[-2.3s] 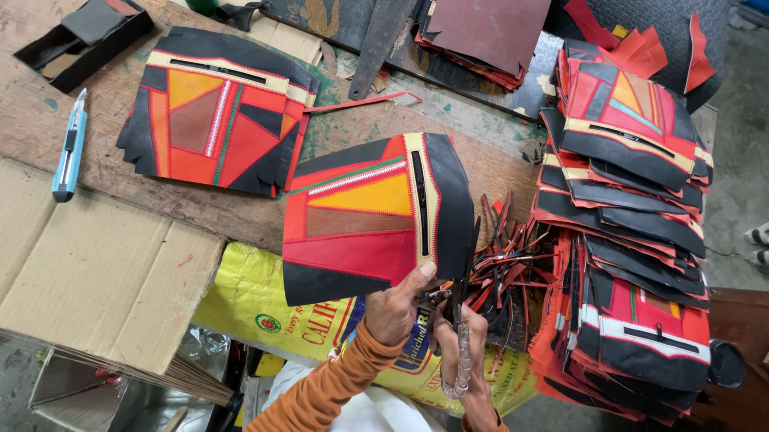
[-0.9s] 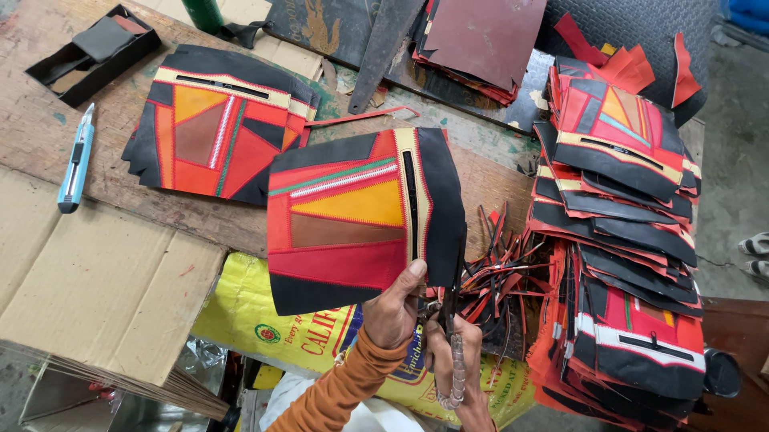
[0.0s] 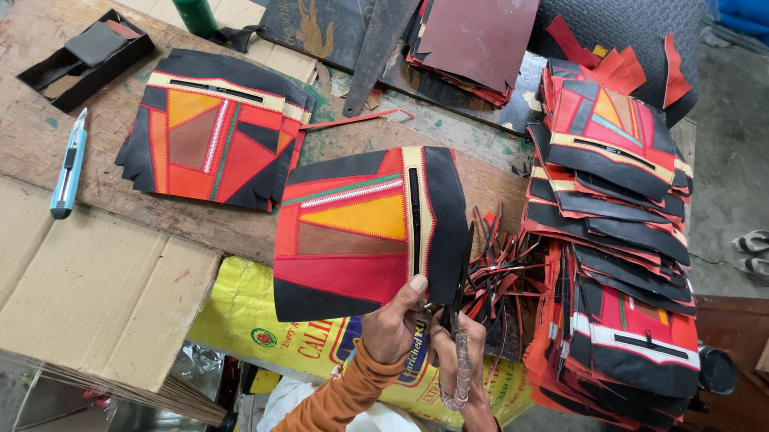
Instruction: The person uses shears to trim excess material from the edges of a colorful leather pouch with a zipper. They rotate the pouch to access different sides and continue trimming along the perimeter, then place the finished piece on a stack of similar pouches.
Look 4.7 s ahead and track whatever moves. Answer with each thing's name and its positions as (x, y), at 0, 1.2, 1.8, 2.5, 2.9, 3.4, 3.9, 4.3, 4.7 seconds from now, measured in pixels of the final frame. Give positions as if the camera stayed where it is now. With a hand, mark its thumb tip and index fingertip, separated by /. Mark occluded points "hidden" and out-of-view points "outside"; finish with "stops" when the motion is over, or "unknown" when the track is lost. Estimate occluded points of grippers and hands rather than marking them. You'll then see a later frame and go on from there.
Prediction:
left hand: (414, 282)/(419, 290) (406, 279)/(406, 284) (411, 288)/(416, 291) (415, 292)/(438, 297) (412, 291)/(430, 299) (410, 290)/(423, 290) (408, 292)/(418, 295) (410, 293)/(421, 293) (409, 290)/(426, 293)

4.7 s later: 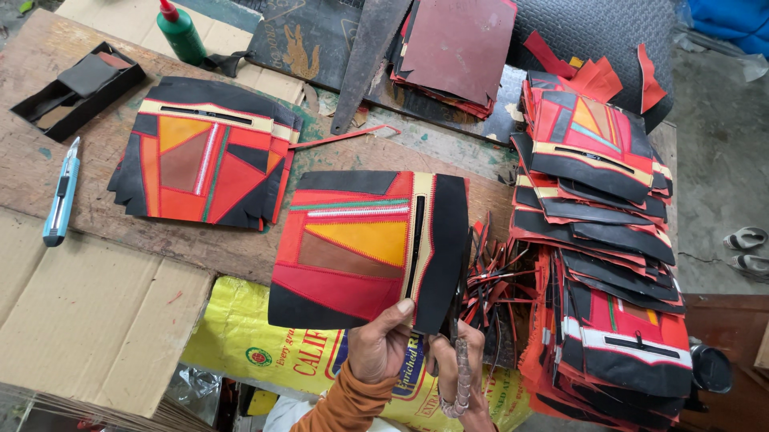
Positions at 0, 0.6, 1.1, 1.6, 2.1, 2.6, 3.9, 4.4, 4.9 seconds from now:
colorful patchwork leather pouch with zipper: (371, 251) (371, 250) (371, 249) (370, 253) (376, 253) (378, 254) (379, 252) (377, 254) (383, 266)
shears with wrapped handles: (455, 329) (454, 330) (456, 329) (458, 326) (462, 322) (463, 324) (462, 322) (462, 324) (466, 316)
left hand: (400, 303)/(416, 304) (398, 304)/(419, 308) (398, 305)/(414, 302) (398, 309)/(417, 306) (399, 310)/(409, 285) (396, 310)/(406, 290) (397, 308)/(410, 296) (397, 310)/(416, 300) (398, 320)/(419, 313)
right hand: (439, 336)/(433, 346) (435, 333)/(429, 348) (433, 328)/(428, 351) (436, 324)/(428, 338) (444, 323)/(435, 329) (444, 325)/(433, 334) (445, 325)/(435, 339) (443, 322)/(434, 340) (446, 310)/(440, 321)

